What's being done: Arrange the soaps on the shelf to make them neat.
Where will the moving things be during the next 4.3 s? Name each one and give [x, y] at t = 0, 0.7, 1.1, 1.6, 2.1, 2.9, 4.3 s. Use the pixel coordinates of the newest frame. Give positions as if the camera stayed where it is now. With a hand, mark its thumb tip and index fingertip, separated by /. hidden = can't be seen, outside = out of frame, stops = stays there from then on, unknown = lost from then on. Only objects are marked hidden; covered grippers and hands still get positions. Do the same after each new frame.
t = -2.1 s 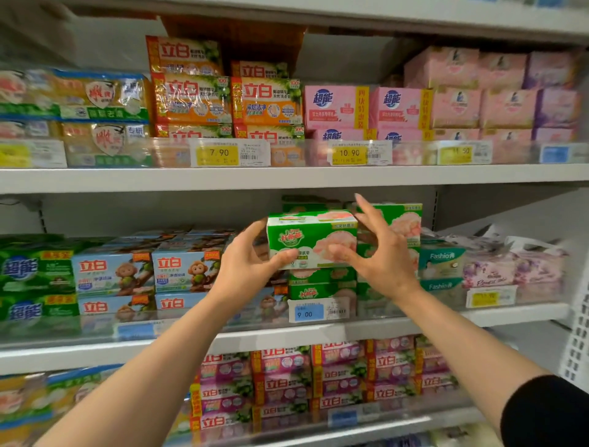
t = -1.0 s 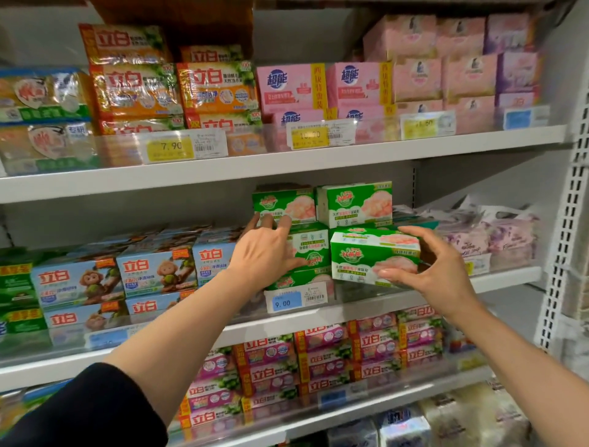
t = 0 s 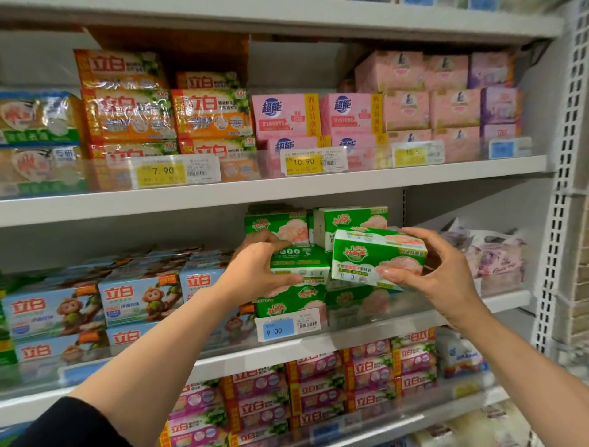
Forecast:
green and white soap box with pink flower: [378, 259] [385, 256] [364, 265] [365, 272] [378, 264] [347, 255] [282, 238]
green and white soap box with pink flower: [294, 267] [284, 262] [262, 265] [287, 263] [292, 254] [287, 276] [293, 277]
left hand: [304, 275]/[292, 239] [287, 280]/[260, 239] [269, 257]/[243, 232] [296, 261]/[266, 233] [285, 254]/[262, 225] [274, 273]/[261, 255] [306, 245]/[252, 207]
right hand: [385, 278]/[396, 234] [388, 277]/[406, 228] [368, 287]/[383, 237] [371, 294]/[382, 247] [381, 289]/[395, 239] [352, 278]/[374, 228] [361, 230]/[397, 194]

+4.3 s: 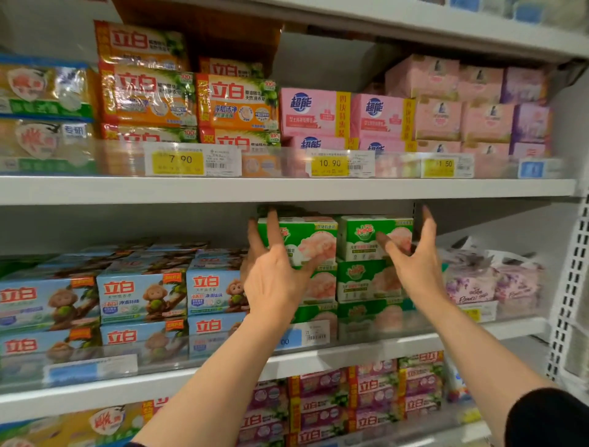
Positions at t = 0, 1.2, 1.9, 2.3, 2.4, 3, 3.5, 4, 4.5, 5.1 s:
left hand: [324, 252]/[270, 206] [297, 280]/[272, 225] [167, 321]/[123, 268] [144, 325]/[119, 273] [132, 329]/[105, 266] [33, 354]/outside outside outside outside outside
right hand: [381, 240]/[422, 206] [367, 263]/[404, 241] [216, 319]/[227, 274] [183, 310]/[213, 269] [166, 314]/[194, 264] [129, 307]/[160, 281] outside outside outside outside

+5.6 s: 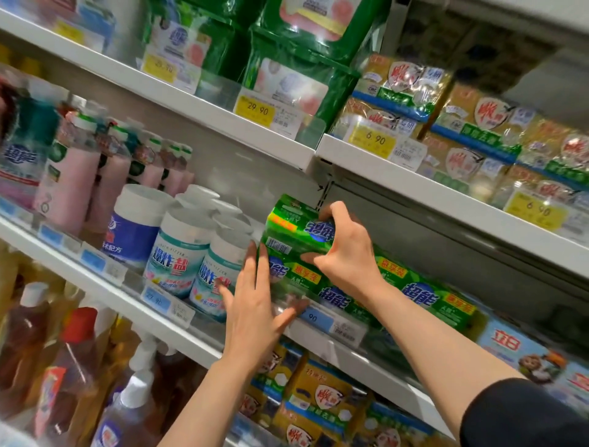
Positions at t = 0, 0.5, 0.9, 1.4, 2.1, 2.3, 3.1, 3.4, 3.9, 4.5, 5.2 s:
dark green soap pack with blue logo: [300, 229] [269, 260] [284, 232] [297, 213] [286, 238] [288, 234] [304, 235] stops
left hand: [309, 294]/[259, 244] [270, 268]/[251, 242] [302, 295]/[260, 245] [301, 311]/[249, 254] [297, 312]/[243, 256] [294, 310]/[243, 260] [298, 310]/[252, 264] [299, 309]/[253, 262] [296, 306]/[251, 262] [298, 307]/[288, 277] [302, 306]/[289, 277]
right hand: [300, 256]/[318, 221] [273, 282]/[294, 219] [289, 264]/[315, 209] [303, 233]/[309, 185] [291, 270]/[286, 198] [296, 259]/[304, 223] [304, 244]/[299, 208] [305, 243]/[303, 208] [325, 247]/[330, 223] [348, 269]/[359, 235] [384, 360]/[397, 346]

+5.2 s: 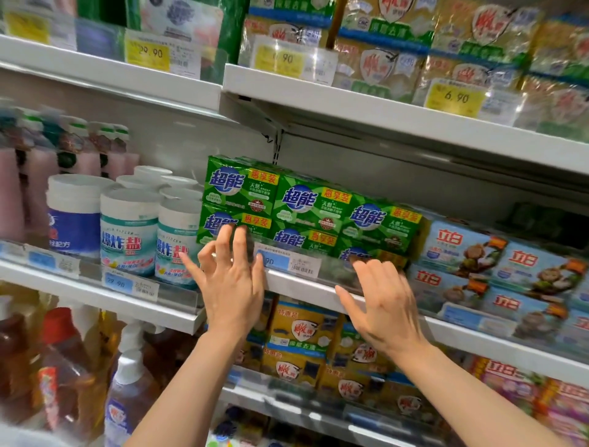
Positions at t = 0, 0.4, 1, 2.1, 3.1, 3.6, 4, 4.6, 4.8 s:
left hand: [256, 253]/[239, 229] [252, 247]/[241, 231] [323, 276]/[316, 244] [225, 400]/[227, 339] [223, 399]/[234, 337] [243, 400]/[257, 342] [274, 409]/[295, 352] [307, 411]/[322, 346] [308, 406]/[316, 340]
right hand: [341, 283]/[354, 268] [304, 270]/[315, 243] [361, 276]/[375, 254] [274, 407]/[285, 361] [264, 389]/[274, 338] [267, 401]/[278, 348] [342, 413]/[358, 388] [350, 372]/[359, 351] [344, 382]/[358, 336]

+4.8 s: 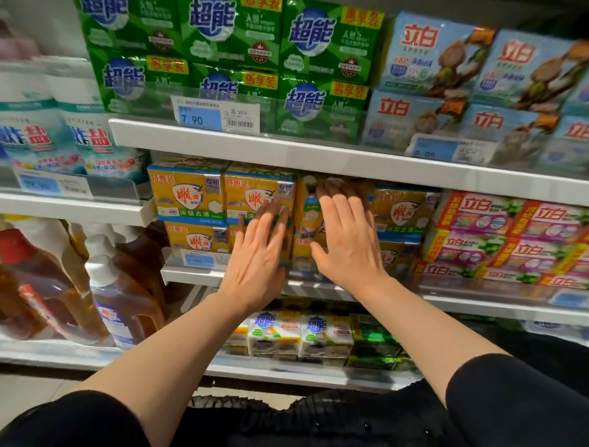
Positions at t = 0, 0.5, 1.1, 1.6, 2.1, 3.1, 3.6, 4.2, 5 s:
yellow soap pack with blue edge: [333, 207] [333, 223] [338, 248] [346, 239] [362, 242] [339, 241] [313, 242] [341, 213] [331, 208]
left hand: [281, 274]/[281, 212] [282, 266]/[276, 208] [274, 266]/[264, 208] [275, 267]/[262, 206] [281, 266]/[271, 209] [298, 267]/[271, 208] [320, 241]/[291, 194] [307, 224]/[293, 207] [273, 269]/[269, 221]
right hand: [313, 246]/[323, 199] [323, 249]/[320, 199] [355, 269]/[357, 221] [331, 269]/[375, 211] [358, 256]/[389, 215] [347, 250]/[365, 213] [324, 231]/[333, 238] [332, 252]/[368, 214] [319, 218]/[362, 209]

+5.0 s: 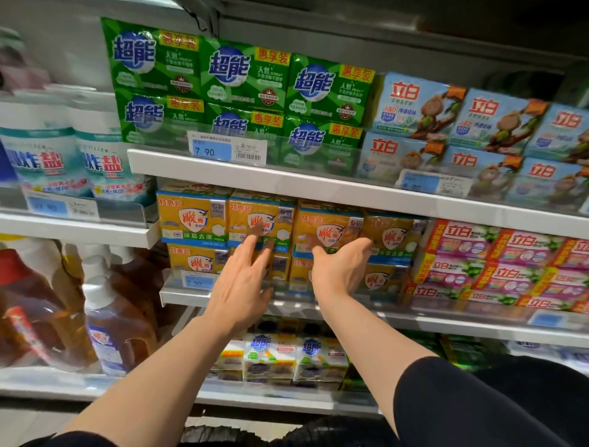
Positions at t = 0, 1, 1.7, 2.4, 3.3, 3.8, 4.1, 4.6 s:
left hand: [272, 291]/[270, 244] [293, 311]/[308, 258] [292, 326]/[314, 275] [343, 329]/[360, 283] [419, 323]/[437, 265] [469, 336]/[499, 286] [480, 334]/[507, 283] [458, 355]/[471, 303]
right hand: [317, 242]/[356, 234] [384, 267]/[396, 261] [406, 277]/[414, 260] [396, 340]/[401, 289] [479, 309]/[488, 268] [532, 328]/[548, 282] [540, 337]/[551, 287] [497, 345]/[513, 298]

